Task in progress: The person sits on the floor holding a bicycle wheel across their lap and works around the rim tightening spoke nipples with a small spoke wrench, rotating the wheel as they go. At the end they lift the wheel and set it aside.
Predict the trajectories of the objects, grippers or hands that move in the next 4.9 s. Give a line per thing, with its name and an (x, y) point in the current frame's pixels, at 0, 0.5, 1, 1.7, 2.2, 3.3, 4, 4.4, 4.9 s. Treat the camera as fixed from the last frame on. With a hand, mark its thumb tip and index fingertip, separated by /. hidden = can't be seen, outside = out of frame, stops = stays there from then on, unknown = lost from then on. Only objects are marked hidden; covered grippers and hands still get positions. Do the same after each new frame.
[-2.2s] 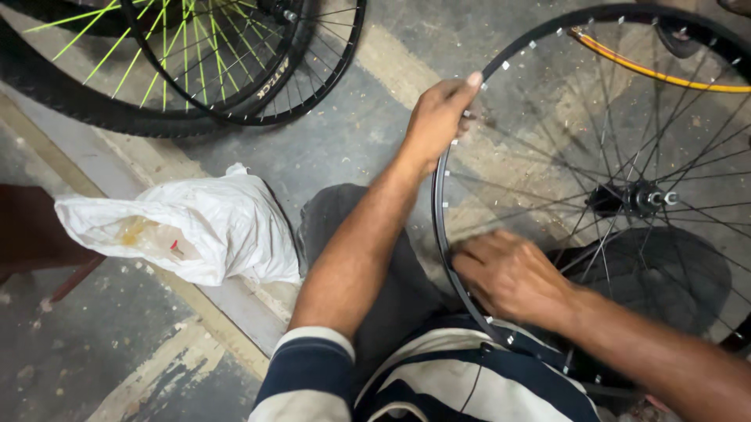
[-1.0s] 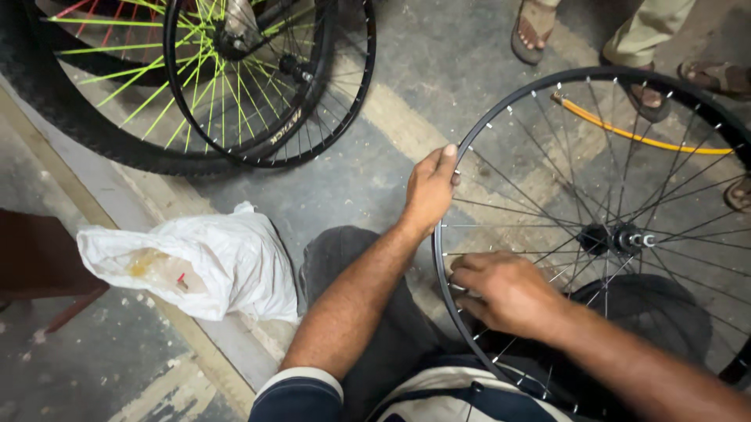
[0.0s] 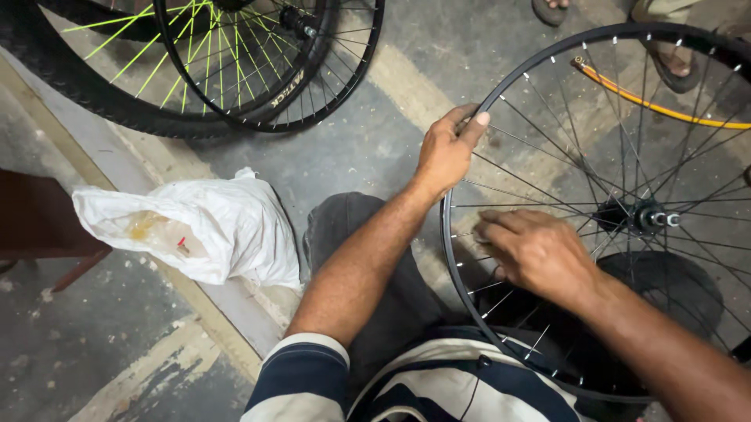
black bicycle wheel without tire: (634, 217) (636, 215) (633, 218) (612, 222) (631, 219) (621, 217) (630, 217) (621, 225) (629, 216)
small round silver spoke wrench: (480, 234) (465, 234) hidden hidden (478, 246) hidden (462, 251) (468, 244) (476, 234)
left hand: (484, 117)/(479, 108) (483, 116)/(477, 107) (485, 117)/(477, 106) (481, 86)/(487, 99) (477, 115)/(475, 103) (474, 118)/(472, 111) (478, 118)/(470, 109) (494, 96)/(495, 100) (482, 118)/(474, 106)
right hand: (487, 255)/(485, 234) (460, 242)/(470, 242) (453, 246)/(459, 232) (471, 290)/(455, 264) (482, 266)/(478, 243) (459, 260)/(457, 247) (463, 268)/(464, 245) (465, 290)/(469, 275) (475, 258)/(476, 240)

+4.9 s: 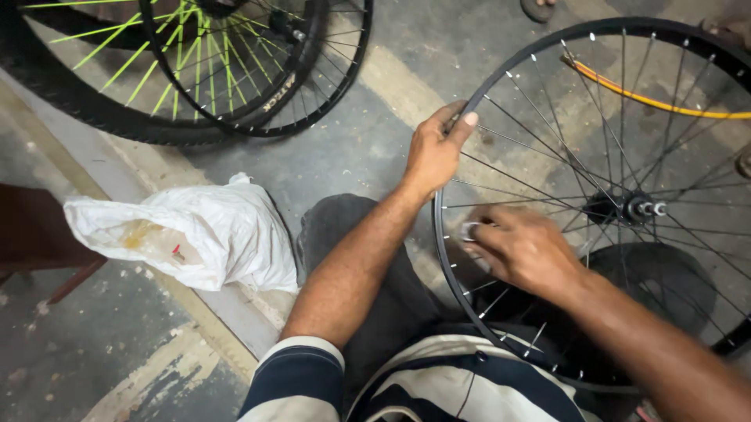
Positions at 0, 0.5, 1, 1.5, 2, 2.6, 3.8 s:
black bicycle wheel without tire: (622, 207) (618, 208) (615, 208) (605, 207) (614, 209) (602, 218) (623, 213)
small round silver spoke wrench: (471, 231) (455, 234) (460, 227) (444, 231) (451, 235) hidden (458, 245)
left hand: (473, 116)/(465, 104) (467, 114)/(466, 108) (452, 110)/(466, 109) (452, 119)/(455, 112) (457, 120)/(456, 116) (477, 103)/(476, 104) (468, 111)/(471, 105)
right hand: (471, 254)/(471, 237) (454, 250)/(459, 229) (457, 251)/(455, 221) (447, 250)/(455, 233) (448, 256)/(454, 240) (465, 308)/(466, 291) (453, 255)/(451, 238)

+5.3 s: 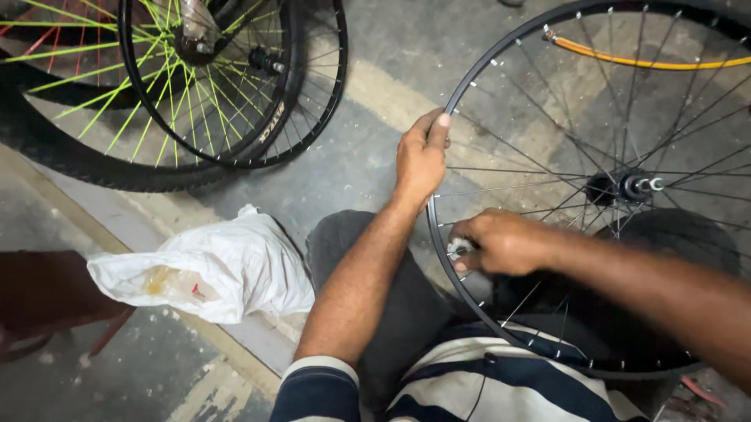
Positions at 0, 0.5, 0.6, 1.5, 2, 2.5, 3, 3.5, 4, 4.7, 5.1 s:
small round silver spoke wrench: (459, 247) (464, 270) (465, 275) hidden hidden (452, 235) (461, 236) (471, 237) (466, 241) (459, 245) (468, 246)
left hand: (445, 118)/(443, 112) (453, 96)/(460, 107) (457, 100)/(458, 98) (440, 114)/(455, 115) (441, 118)/(448, 116) (441, 117)/(445, 115) (467, 97)/(469, 101) (458, 116)/(450, 106) stops
right hand: (461, 268)/(457, 245) (466, 290)/(459, 267) (467, 292)/(470, 276) (456, 248)/(457, 238) (462, 240)/(463, 229) (470, 242)/(466, 229) (474, 294)/(466, 268) (478, 254)/(475, 238) (461, 255)/(460, 247) (476, 255)/(474, 243) (476, 265)/(467, 237)

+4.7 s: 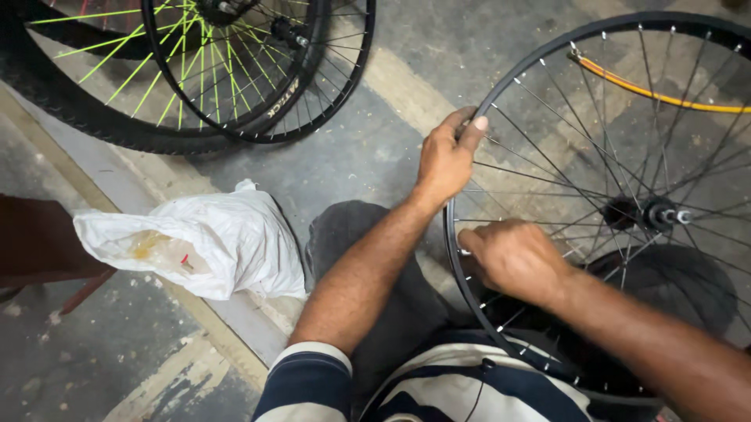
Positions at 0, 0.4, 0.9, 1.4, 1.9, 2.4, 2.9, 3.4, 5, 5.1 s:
black bicycle wheel without tire: (641, 213) (640, 212) (631, 221) (639, 212) (635, 212) (632, 208) (615, 211) (644, 211) (580, 201) (597, 206)
small round silver spoke wrench: (464, 250) (471, 252) (483, 251) (498, 251) (472, 249) (465, 256) (473, 248) (482, 241) hidden hidden
left hand: (481, 119)/(471, 110) (482, 120)/(470, 110) (492, 99)/(493, 98) (483, 115)/(475, 104) (479, 114)/(473, 104) (474, 113)/(476, 109) (479, 99)/(483, 105) (486, 117)/(479, 103) (429, 127)/(436, 113) (436, 127)/(444, 123)
right hand: (479, 263)/(479, 250) (477, 272)/(471, 243) (473, 301)/(474, 284) (503, 275)/(505, 258) (472, 271)/(462, 246) (477, 276)/(473, 252) (471, 284)/(457, 259) (484, 258)/(483, 236) (435, 232)/(436, 223) (439, 248)/(435, 235)

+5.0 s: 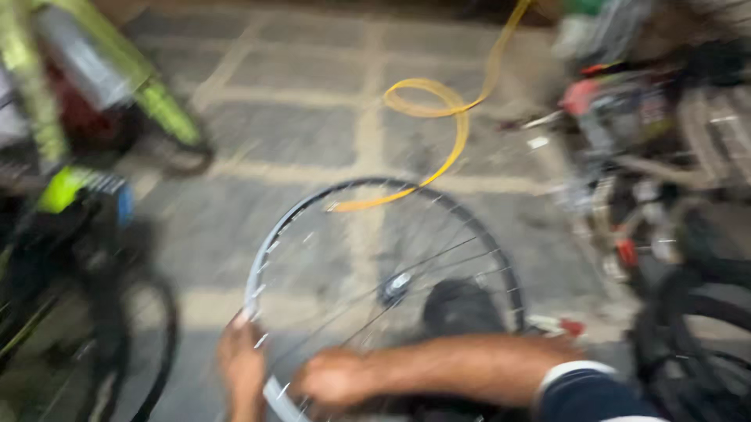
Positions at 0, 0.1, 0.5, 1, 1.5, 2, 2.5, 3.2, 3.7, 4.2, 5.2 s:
black bicycle wheel without tire: (393, 291) (401, 287) (414, 280) (413, 281) (411, 281) (410, 288) (406, 278) (410, 279) (405, 281) (408, 279) (401, 288)
small round silver spoke wrench: hidden hidden (329, 391) (337, 397) (333, 398) outside (339, 388) hidden hidden (324, 355) hidden
left hand: (255, 325)/(253, 312) (258, 322)/(262, 315) (265, 304)/(275, 294) (274, 303)/(274, 296) (274, 304)/(272, 298) (275, 284)/(278, 279) (270, 294)/(270, 286) (242, 308)/(274, 290) (245, 305)/(273, 294) (251, 301)/(275, 290) (236, 316)/(259, 301)
right hand: (317, 403)/(313, 394) (324, 416)/(312, 407) (336, 405)/(324, 392) (349, 407)/(350, 388) (341, 413)/(339, 403) outside (356, 407)/(347, 393) (353, 418)/(344, 408) (354, 411)/(332, 401) (334, 371)/(323, 352) (296, 381)/(288, 372)

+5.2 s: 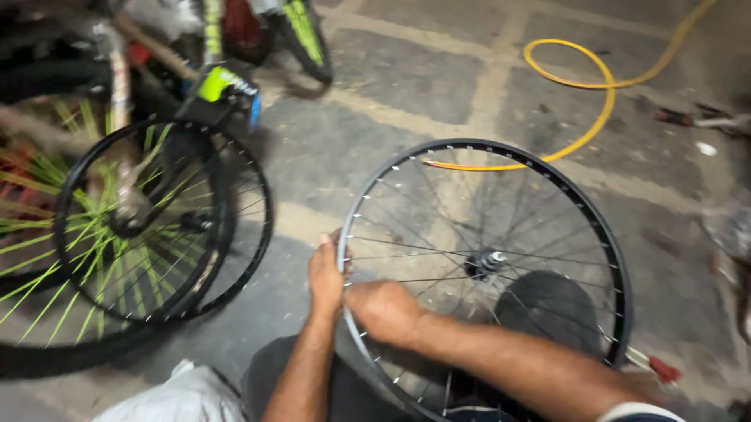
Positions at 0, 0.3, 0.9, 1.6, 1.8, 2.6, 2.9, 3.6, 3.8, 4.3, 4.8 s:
black bicycle wheel without tire: (483, 265) (473, 267) (473, 265) (480, 265) (474, 263) (488, 261) (489, 256) (521, 258) (518, 262) (519, 256) (521, 256)
small round silver spoke wrench: hidden hidden (405, 289) (545, 255) (525, 259) (534, 258) (522, 234) (518, 253) (516, 260) (414, 321) hidden
left hand: (324, 238)/(345, 232) (318, 240)/(339, 235) (338, 252)/(329, 233) (311, 260)/(332, 259) (305, 272)/(328, 257) (331, 279)/(343, 272) (358, 296)/(354, 292) (390, 232)/(381, 228) (390, 232)/(384, 229) (385, 228)/(388, 225) (383, 231)/(389, 230)
right hand: (360, 313)/(356, 303) (349, 322)/(352, 310) (406, 307)/(420, 292) (548, 263)/(554, 260) (529, 268)/(533, 263) (537, 268)/(541, 265) (525, 237)/(532, 234) (564, 239)/(569, 234) (517, 280)/(520, 269) (417, 322)/(417, 315) (427, 338)/(423, 328)

